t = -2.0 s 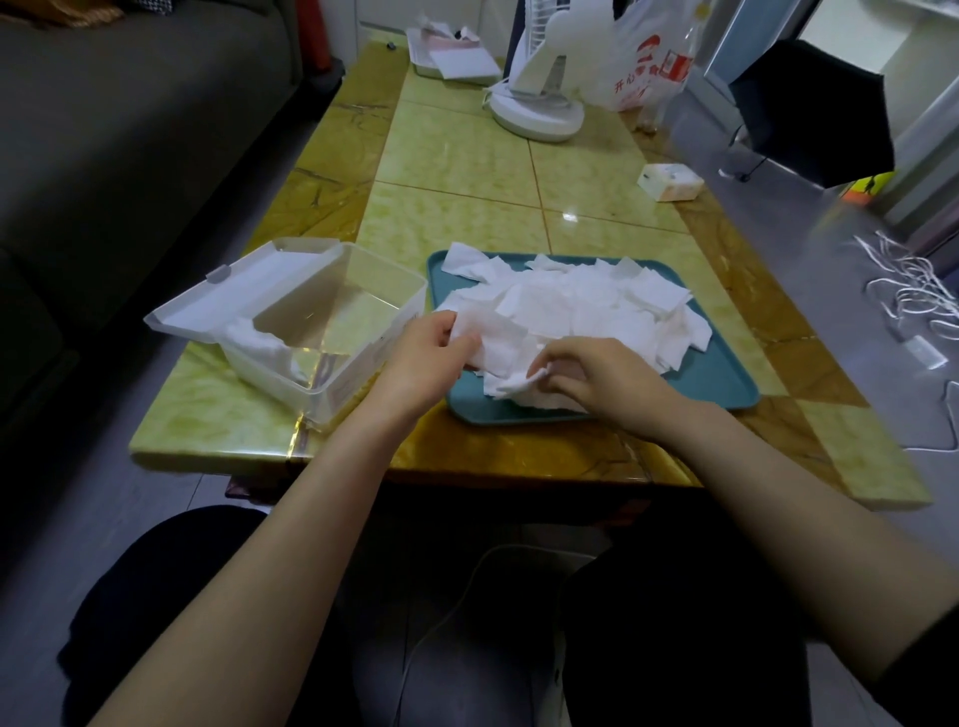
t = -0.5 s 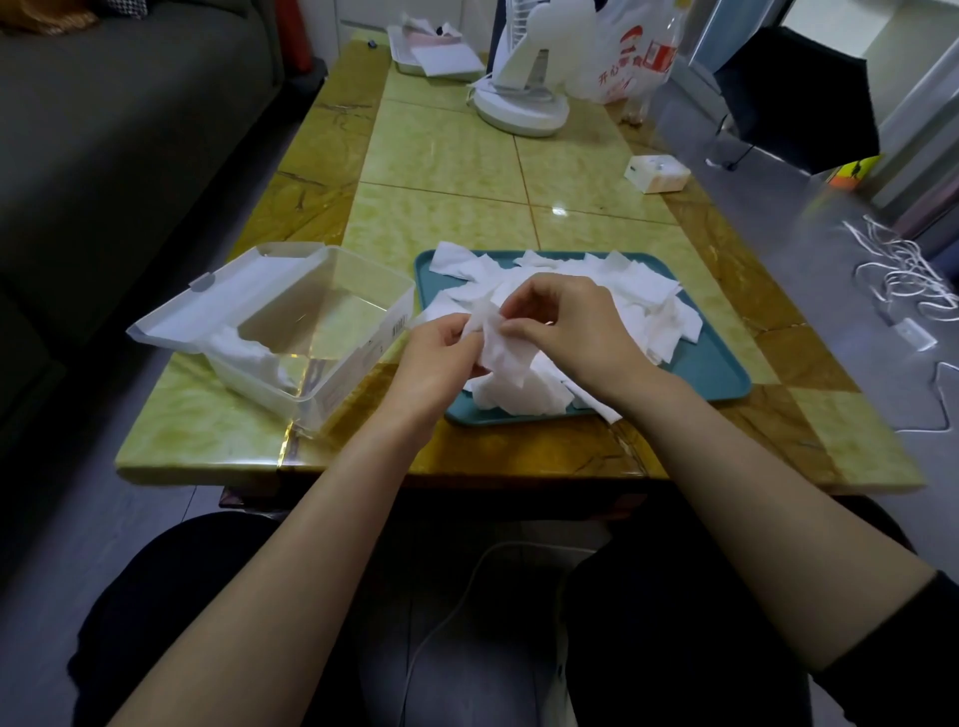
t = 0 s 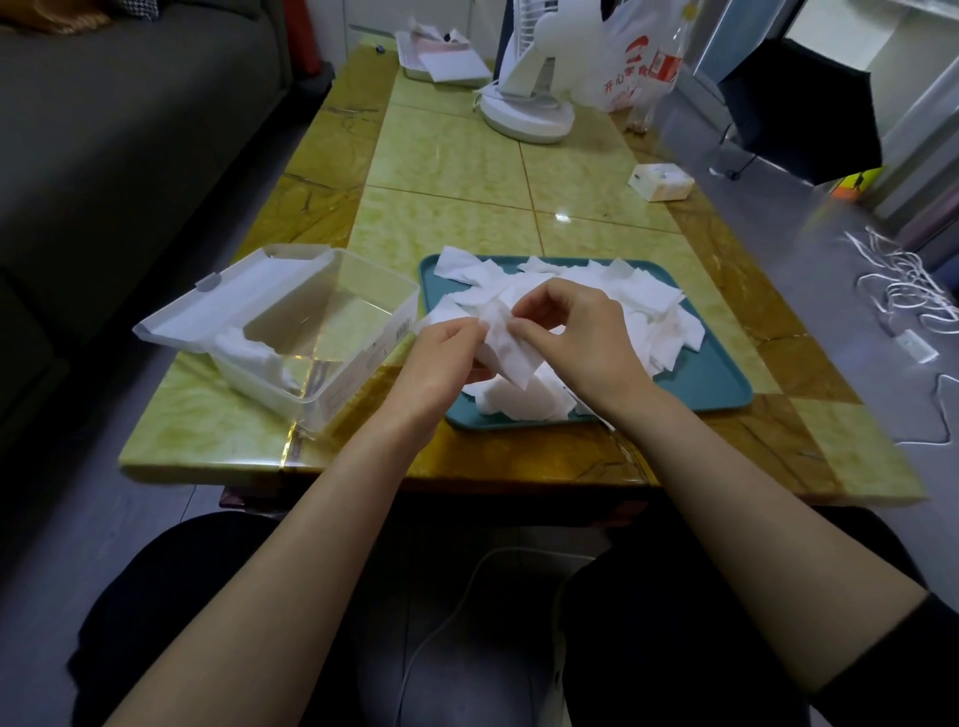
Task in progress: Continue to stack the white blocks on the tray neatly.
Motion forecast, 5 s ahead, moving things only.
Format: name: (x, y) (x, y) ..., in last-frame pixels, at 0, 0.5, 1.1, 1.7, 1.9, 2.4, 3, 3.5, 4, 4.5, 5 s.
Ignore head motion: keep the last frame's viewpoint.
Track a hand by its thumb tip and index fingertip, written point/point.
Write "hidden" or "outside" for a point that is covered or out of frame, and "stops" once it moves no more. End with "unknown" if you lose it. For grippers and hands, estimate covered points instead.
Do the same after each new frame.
stack of white cotton pads: (503, 345) (498, 334) (464, 307) (470, 313) (478, 313) (481, 325) (495, 334) (505, 344) (507, 330) (501, 330) (487, 319)
white cotton pad: hidden hidden (512, 371) (534, 348) (543, 314) (522, 309) hidden hidden hidden hidden hidden
left hand: (480, 322)/(509, 345) (491, 329)/(491, 342) (451, 306)/(445, 327) (458, 309)/(450, 326) (465, 315)/(456, 332) (475, 325)/(458, 345) (508, 329)/(497, 333) (496, 299)/(506, 336) (496, 329)/(516, 330) (488, 291)/(509, 323) (494, 309)/(479, 326)
right hand: (511, 321)/(512, 317) (516, 307)/(513, 313) (519, 371)/(524, 347) (538, 316)/(532, 316) (561, 284)/(558, 287) (536, 285)/(522, 287) (504, 317)/(507, 319) (511, 313)/(506, 325) (523, 300)/(515, 311) (516, 302)/(517, 308) (512, 404)/(528, 347)

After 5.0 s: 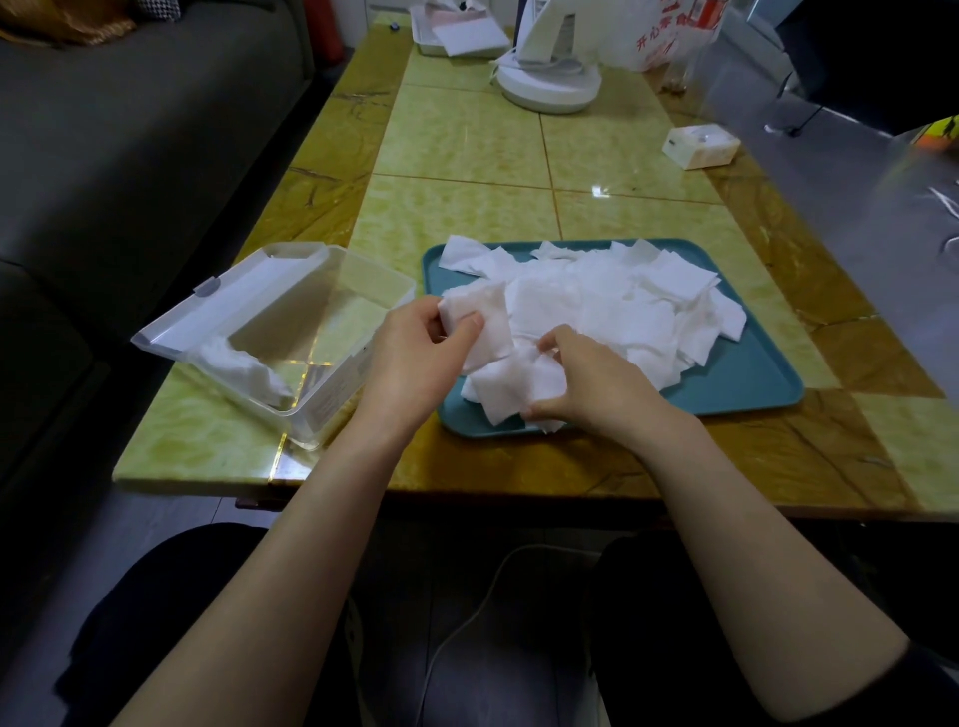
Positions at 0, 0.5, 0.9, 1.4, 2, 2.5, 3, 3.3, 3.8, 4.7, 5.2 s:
stack of white cotton pads: (479, 319) (483, 335) (509, 337) (486, 320) (478, 322) (494, 336) (507, 343) (491, 326) (477, 320) (506, 328) (514, 327)
white cotton pad: (524, 381) (542, 310) hidden hidden hidden hidden hidden hidden hidden hidden hidden
white cotton pad: hidden hidden hidden hidden (564, 306) (527, 348) (529, 334) (542, 338) (518, 309) hidden hidden
left hand: (485, 309)/(474, 326) (481, 320)/(480, 334) (492, 321)/(507, 348) (484, 308)/(477, 328) (480, 311)/(481, 324) (494, 331)/(505, 350) (499, 305)/(526, 346) (488, 309)/(496, 326) (493, 301)/(499, 325) (521, 327)/(514, 334) (521, 319)/(522, 319)
right hand: (516, 409)/(536, 345) (553, 280)/(554, 279) (517, 303)/(525, 310) (555, 318)/(574, 327) (554, 308)/(572, 307) (506, 347)/(528, 339) (513, 341)/(538, 335) (517, 337)/(539, 327) (514, 316)/(535, 296) (540, 313)/(550, 288) (673, 298)/(678, 281)

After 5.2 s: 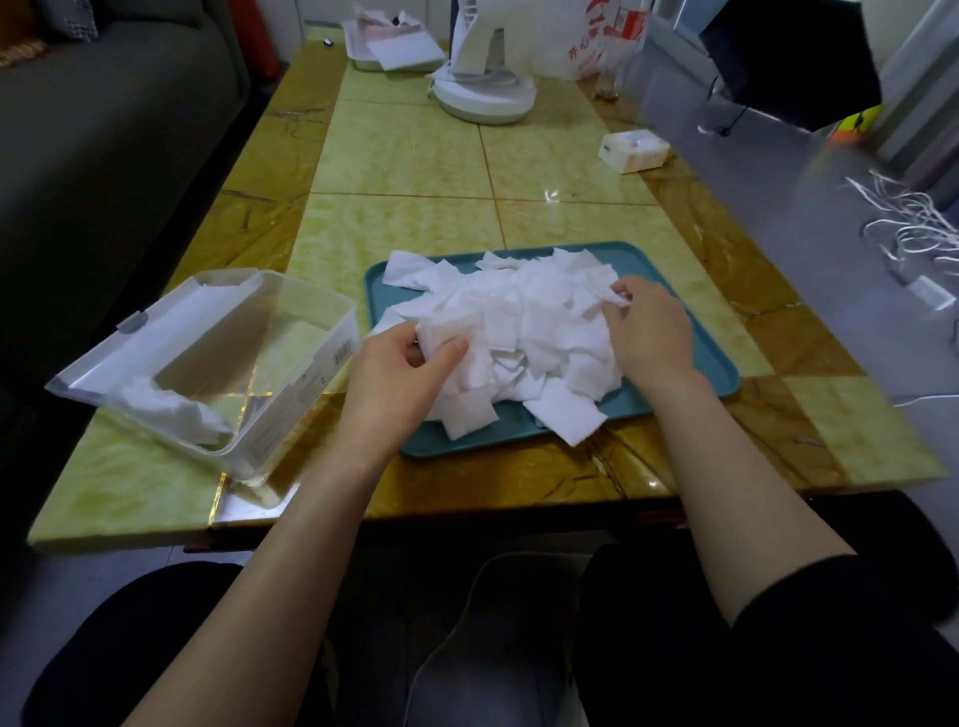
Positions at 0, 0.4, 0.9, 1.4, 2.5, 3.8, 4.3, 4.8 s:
stack of white cotton pads: (454, 342) (462, 347) (405, 327) (400, 328) (406, 330) (459, 331) (461, 325) (447, 319)
white cotton pad: (611, 292) (563, 256) hidden hidden hidden hidden hidden hidden
left hand: (461, 334)/(461, 334) (467, 332)/(465, 342) (403, 318)/(397, 331) (399, 315)/(392, 329) (406, 320)/(399, 332) (476, 329)/(471, 323) (450, 318)/(458, 313) (441, 316)/(453, 313)
right hand: (612, 300)/(616, 283) (583, 271)/(575, 262) (482, 362)/(494, 319) (485, 352)/(483, 308) (491, 328)/(489, 326) (474, 322)/(472, 329) (492, 313)/(469, 312) (487, 308)/(482, 307)

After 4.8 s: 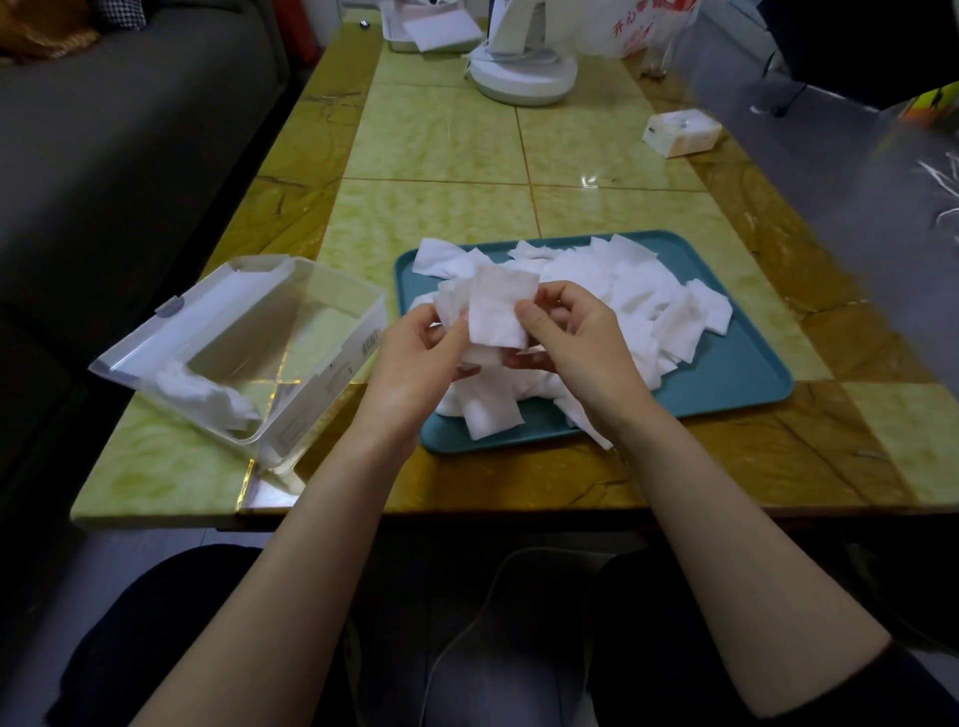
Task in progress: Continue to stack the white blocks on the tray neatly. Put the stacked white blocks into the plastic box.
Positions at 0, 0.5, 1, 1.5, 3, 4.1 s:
stack of white cotton pads: (477, 312) (484, 323) (466, 310) (451, 330) (207, 373) (217, 372)
left hand: (470, 309)/(484, 306) (503, 311)/(493, 314) (469, 312)/(467, 300) (434, 332)/(425, 301) (219, 404)/(172, 346) (476, 382)/(455, 352)
right hand: (519, 301)/(513, 300) (504, 320)/(513, 318) (499, 330)/(506, 318) (465, 340)/(458, 325) (239, 371)/(223, 356) (541, 303)/(545, 318)

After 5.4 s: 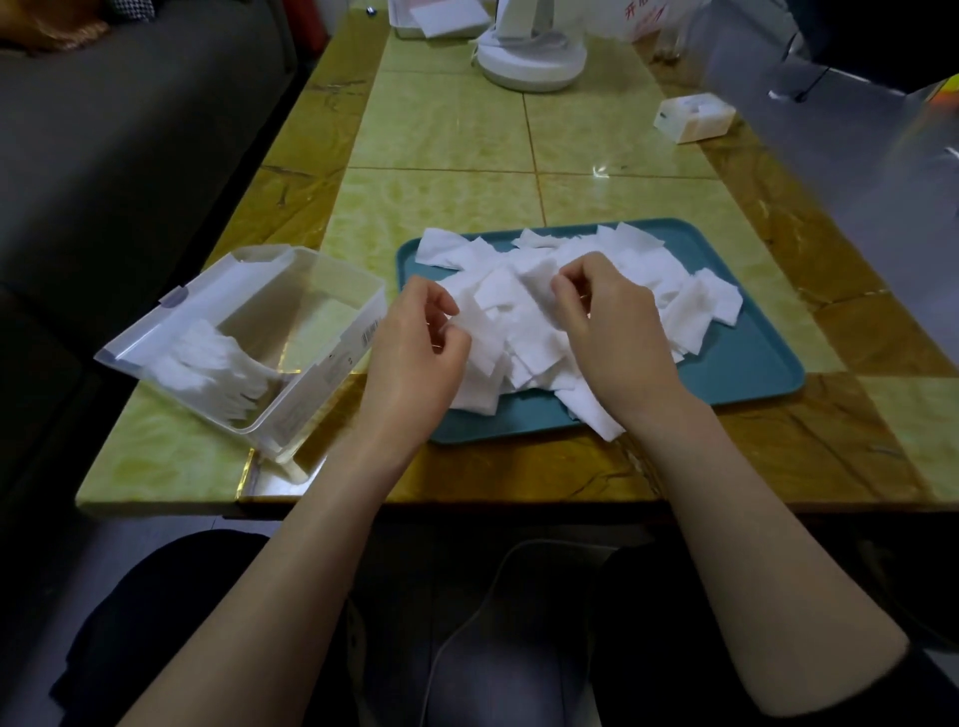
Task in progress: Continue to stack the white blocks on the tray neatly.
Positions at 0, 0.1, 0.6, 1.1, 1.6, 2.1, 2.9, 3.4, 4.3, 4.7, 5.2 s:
stack of white cotton pads: (474, 330) (474, 335) (480, 332) (483, 344) (493, 342) (487, 312) (424, 296) (470, 339) (478, 330) (483, 340) (468, 341)
white cotton pad: (477, 390) (477, 390) (477, 390) (477, 390) (477, 390) (477, 390) (456, 395) (484, 355) hidden hidden hidden
white cotton pad: hidden hidden hidden hidden hidden hidden hidden hidden (599, 407) (587, 396) (581, 370)
left hand: (450, 318)/(458, 310) (457, 318)/(459, 308) (462, 310)/(450, 300) (453, 328)/(448, 317) (469, 334)/(466, 322) (498, 308)/(479, 312) (412, 286)/(402, 307) (466, 322)/(467, 333) (482, 322)/(470, 317) (485, 329)/(463, 335) (467, 327)/(446, 331)
right hand: (558, 271)/(557, 291) (519, 290)/(525, 306) (475, 310)/(495, 311) (487, 326)/(489, 326) (492, 315)/(489, 325) (500, 286)/(515, 276) (461, 374)/(469, 362) (486, 315)/(474, 316) (550, 279)/(540, 291) (569, 434)/(570, 381) (570, 341)/(586, 359)

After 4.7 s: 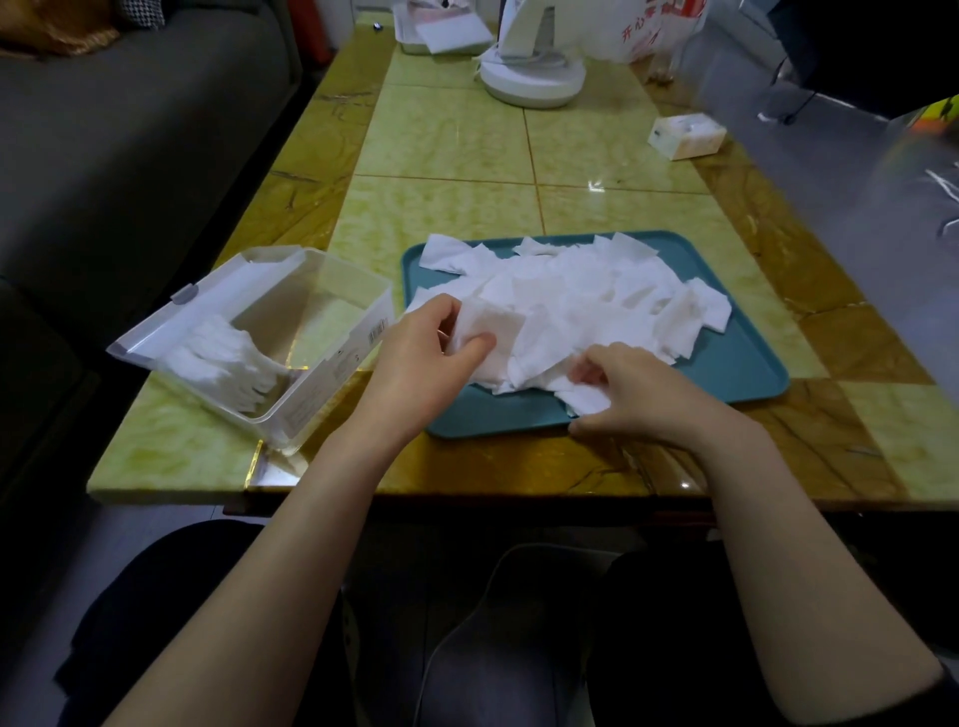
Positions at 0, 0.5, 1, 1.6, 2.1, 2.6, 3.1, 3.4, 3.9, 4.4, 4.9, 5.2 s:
stack of white cotton pads: (487, 339) (472, 340) (451, 317) (456, 315) (489, 333) (461, 313) (481, 318) (490, 317) (508, 318) (452, 288) (417, 285) (427, 300)
white cotton pad: (584, 394) (580, 368) (524, 353) (520, 324) (506, 331) (523, 289) (494, 308) (503, 312) hidden hidden hidden hidden
white cotton pad: hidden hidden hidden hidden hidden hidden hidden hidden hidden (462, 359) (442, 362) (509, 304)
left hand: (489, 328)/(468, 334) (472, 326)/(451, 330) (448, 309)/(441, 320) (452, 307)/(445, 308) (490, 326)/(502, 313) (454, 309)/(446, 323) (473, 325)/(484, 303) (488, 301)/(503, 298) (522, 328)/(522, 319) (445, 284)/(440, 304) (410, 281)/(408, 300) (422, 294)/(419, 313)
right hand: (567, 431)/(568, 381) (569, 341)/(584, 359) (533, 343)/(535, 344) (540, 313)/(541, 321) (516, 331)/(510, 311) (547, 284)/(538, 269) (522, 307)/(514, 313) (531, 309)/(529, 326) (544, 320)/(550, 341) (482, 358)/(478, 334) (457, 361)/(465, 362) (508, 304)/(526, 296)

